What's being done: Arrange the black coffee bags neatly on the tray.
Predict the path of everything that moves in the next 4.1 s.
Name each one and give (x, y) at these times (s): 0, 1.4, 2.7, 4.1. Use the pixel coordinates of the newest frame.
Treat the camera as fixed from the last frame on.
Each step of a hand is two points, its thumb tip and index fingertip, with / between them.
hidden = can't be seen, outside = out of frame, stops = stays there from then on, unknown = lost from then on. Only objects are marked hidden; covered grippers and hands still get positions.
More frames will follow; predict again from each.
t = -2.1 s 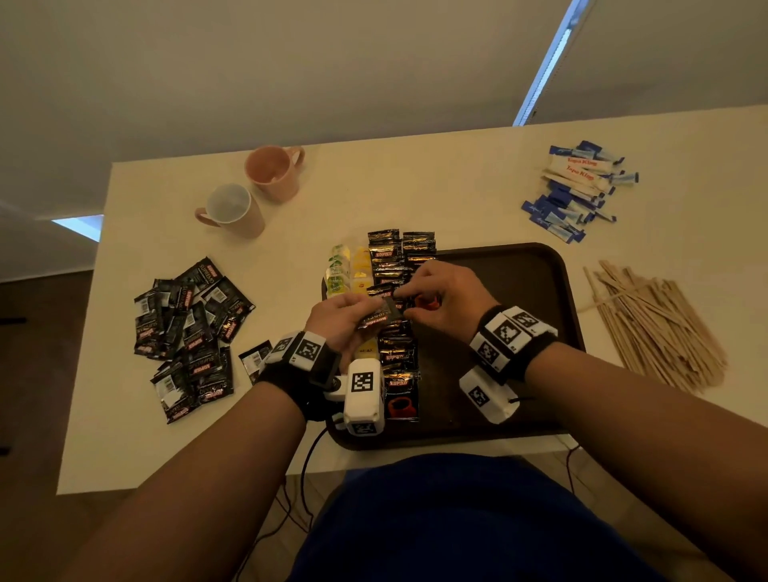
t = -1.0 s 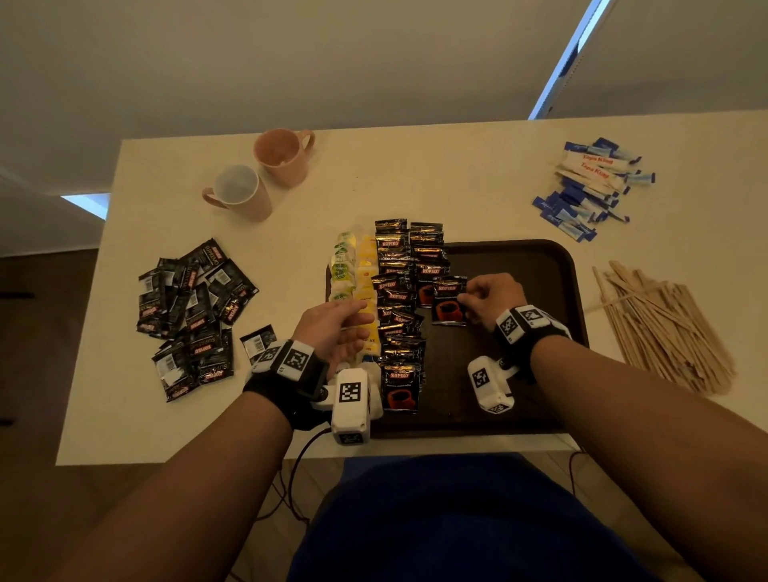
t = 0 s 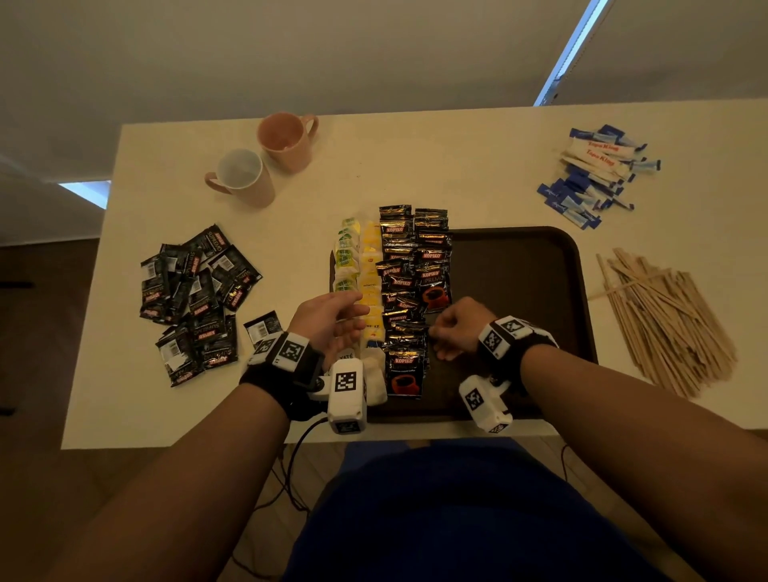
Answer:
bunch of black coffee bags: (198, 294) (198, 294) (185, 273) (198, 287)
left hand: (359, 294)/(362, 297) (243, 302)/(247, 299) (185, 296)/(166, 288) (201, 318)/(185, 300)
right hand: (431, 329)/(433, 336) (321, 284)/(323, 295) (211, 286)/(248, 253) (253, 258)/(272, 241)

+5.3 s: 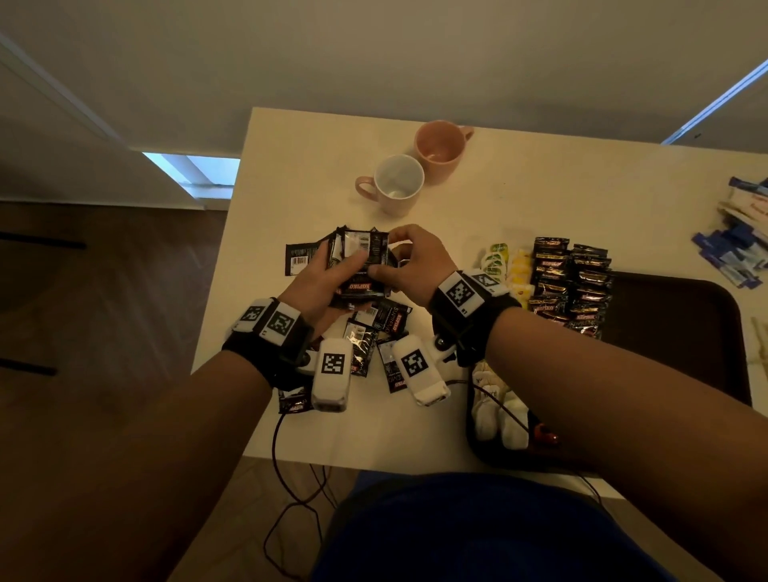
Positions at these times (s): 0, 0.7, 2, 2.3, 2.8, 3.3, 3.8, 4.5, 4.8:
bunch of black coffee bags: (360, 262) (294, 299) (312, 286) (323, 304) (292, 311) (228, 339) (233, 357) (309, 322) (331, 315)
left hand: (364, 250)/(362, 243) (313, 296)/(319, 292) (325, 275)/(324, 259) (336, 281)/(346, 280) (314, 307)/(318, 301) (254, 331)/(260, 327) (260, 347)/(259, 344) (314, 295)/(335, 306) (334, 292)/(348, 300)
right hand: (368, 269)/(384, 246) (339, 247)/(344, 251) (334, 291)/(332, 257) (339, 352)/(313, 246) (329, 339)/(307, 254) (284, 387)/(278, 345) (310, 367)/(306, 345) (322, 315)/(313, 269) (341, 314)/(339, 267)

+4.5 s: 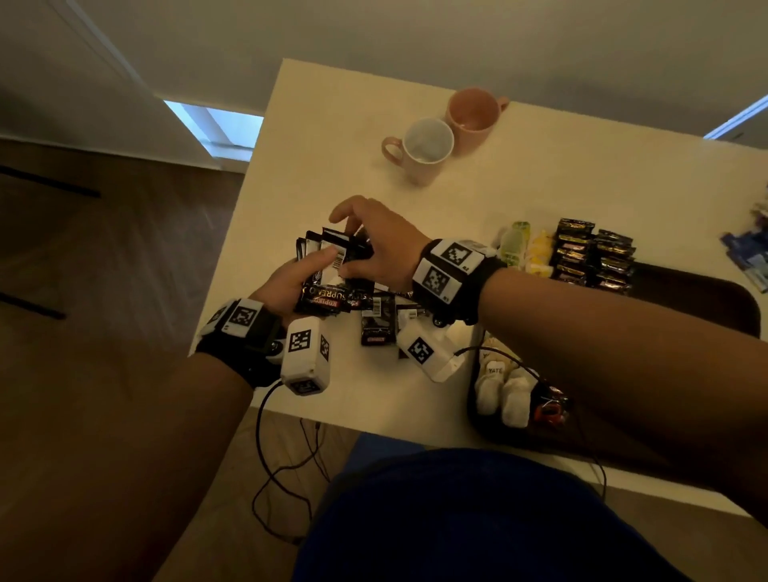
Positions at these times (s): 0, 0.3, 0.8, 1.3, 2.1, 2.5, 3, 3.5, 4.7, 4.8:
bunch of black coffee bags: (326, 271) (347, 267) (341, 264) (332, 281) (333, 275) (320, 282) (307, 283) (304, 294) (551, 269) (588, 276)
black coffee bag: (391, 274) (391, 274) (391, 274) (391, 274) (391, 274) (387, 266) (375, 268) (363, 304) hidden hidden
left hand: (332, 248)/(352, 261) (352, 247)/(366, 256) (354, 256)/(371, 258) (352, 274)/(352, 257) (355, 257)/(362, 271) (337, 261)/(348, 270) (323, 260)/(333, 268) (320, 270)/(331, 277) (585, 250)/(589, 279) (610, 254)/(627, 293)
right hand: (338, 269)/(333, 222) (358, 269)/(360, 223) (402, 259)/(402, 253) (413, 329)/(407, 301) (379, 250)/(385, 232) (394, 275)/(397, 246) (381, 289)/(371, 255) (373, 311)/(373, 284) (578, 260)/(586, 192) (619, 273)/(618, 216)

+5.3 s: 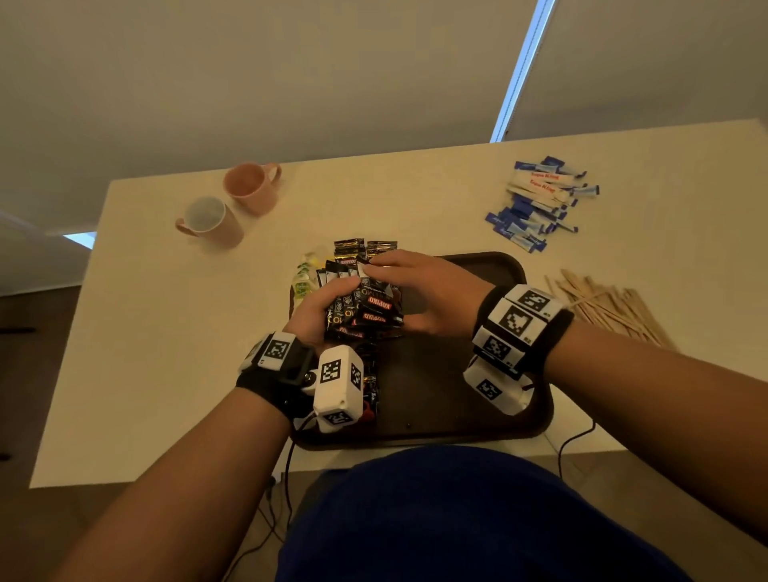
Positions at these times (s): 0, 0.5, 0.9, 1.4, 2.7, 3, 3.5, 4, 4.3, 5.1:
bunch of black coffee bags: (360, 302) (337, 307) (321, 316) (323, 313) (314, 309) (314, 310) (307, 310) (316, 309) (318, 306) (309, 310)
black coffee bag: hidden (379, 295) (396, 325) (397, 325) (383, 327) hidden hidden hidden hidden hidden
black coffee bag: hidden hidden hidden hidden (370, 276) (397, 331) (391, 338) (383, 340) (383, 340) hidden
black coffee bag: hidden hidden hidden hidden hidden hidden hidden hidden (321, 302) (394, 346)
left hand: (359, 278)/(377, 285) (341, 286)/(353, 297) (328, 300)/(339, 305) (325, 298)/(339, 302) (328, 291)/(339, 295) (323, 295)/(337, 296) (313, 294)/(329, 296) (323, 293)/(336, 299) (329, 280)/(342, 292) (318, 291)/(337, 299)
right hand: (390, 320)/(360, 265) (388, 306)/(355, 283) (403, 327)/(407, 322) (395, 326)/(414, 332) (387, 280)/(381, 282) (410, 327)/(415, 336) (401, 332)/(412, 334) (392, 300)/(389, 283) (358, 304)/(335, 287) (405, 341)/(417, 349)

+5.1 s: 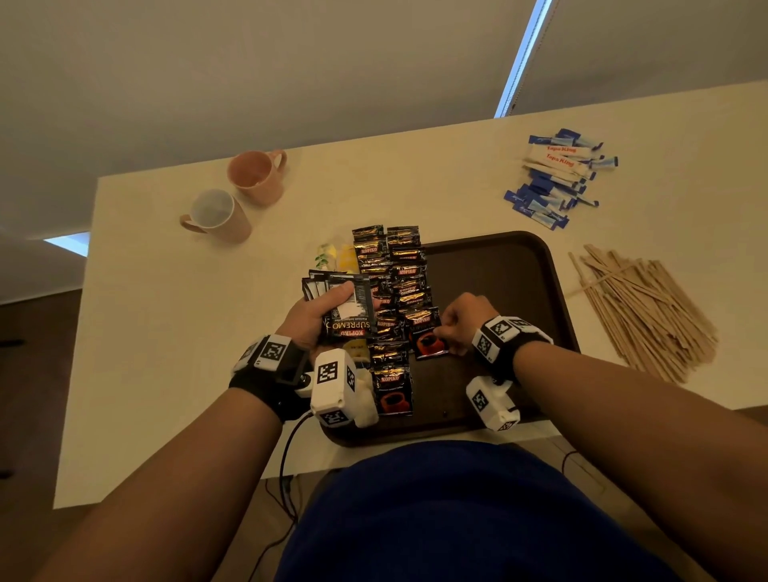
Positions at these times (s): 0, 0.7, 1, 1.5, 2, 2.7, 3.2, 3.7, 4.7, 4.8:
black coffee bag: hidden (359, 300) (353, 301) (354, 303) (360, 290) (434, 347) (424, 350) (424, 357) stops
black coffee bag: hidden hidden hidden hidden hidden (341, 307) (337, 308) (342, 307) (352, 298) (383, 280)
left hand: (351, 284)/(367, 291) (365, 276)/(370, 289) (361, 273)/(370, 287) (361, 273)/(375, 287) (336, 271)/(359, 287) (345, 284)/(362, 296) (340, 286)/(358, 299) (341, 263)/(362, 296) (337, 280)/(359, 297) (338, 284)/(355, 298)
right hand: (434, 329)/(447, 336) (396, 304)/(384, 279) (387, 321)/(370, 298) (388, 312)/(364, 292) (386, 298)/(373, 288) (447, 338)/(446, 334) (439, 340)/(440, 341) (444, 310)/(449, 312) (375, 301)/(359, 286) (399, 283)/(388, 274)

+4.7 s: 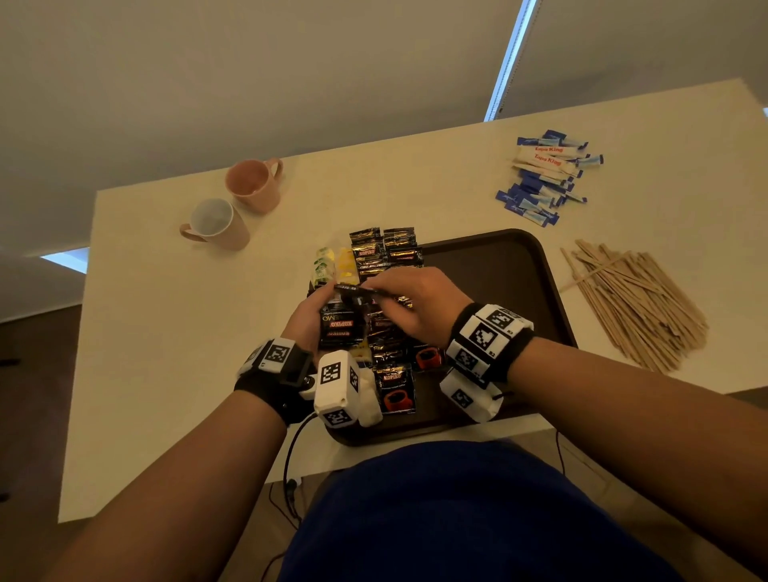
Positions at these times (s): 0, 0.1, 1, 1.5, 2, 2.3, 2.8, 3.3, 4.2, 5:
bunch of black coffee bags: (337, 317) (339, 315) (336, 325) (335, 327) (335, 326) (338, 323) (350, 326) (352, 328) (344, 328) (342, 337)
black coffee bag: (356, 292) (385, 274) (431, 364) (426, 371) (426, 370) (426, 375) (426, 375) (426, 375) (426, 375) hidden
black coffee bag: hidden hidden (339, 325) (339, 327) (339, 326) (342, 323) (355, 326) (360, 321) (420, 314) (430, 383)
left hand: (338, 281)/(360, 297) (339, 285)/(355, 298) (337, 293)/(354, 303) (335, 294)/(353, 306) (336, 294)/(353, 305) (340, 298)/(355, 309) (370, 295)/(366, 310) (344, 303)/(363, 312) (347, 303)/(351, 313) (344, 312)/(346, 324)
right hand: (376, 299)/(360, 285) (398, 281)/(387, 272) (437, 349)/(450, 338) (437, 366)/(446, 370) (435, 355)/(452, 362) (450, 346)/(453, 353) (392, 349)/(369, 317) (389, 337)/(366, 316) (438, 317)/(436, 322) (443, 378)/(446, 364)

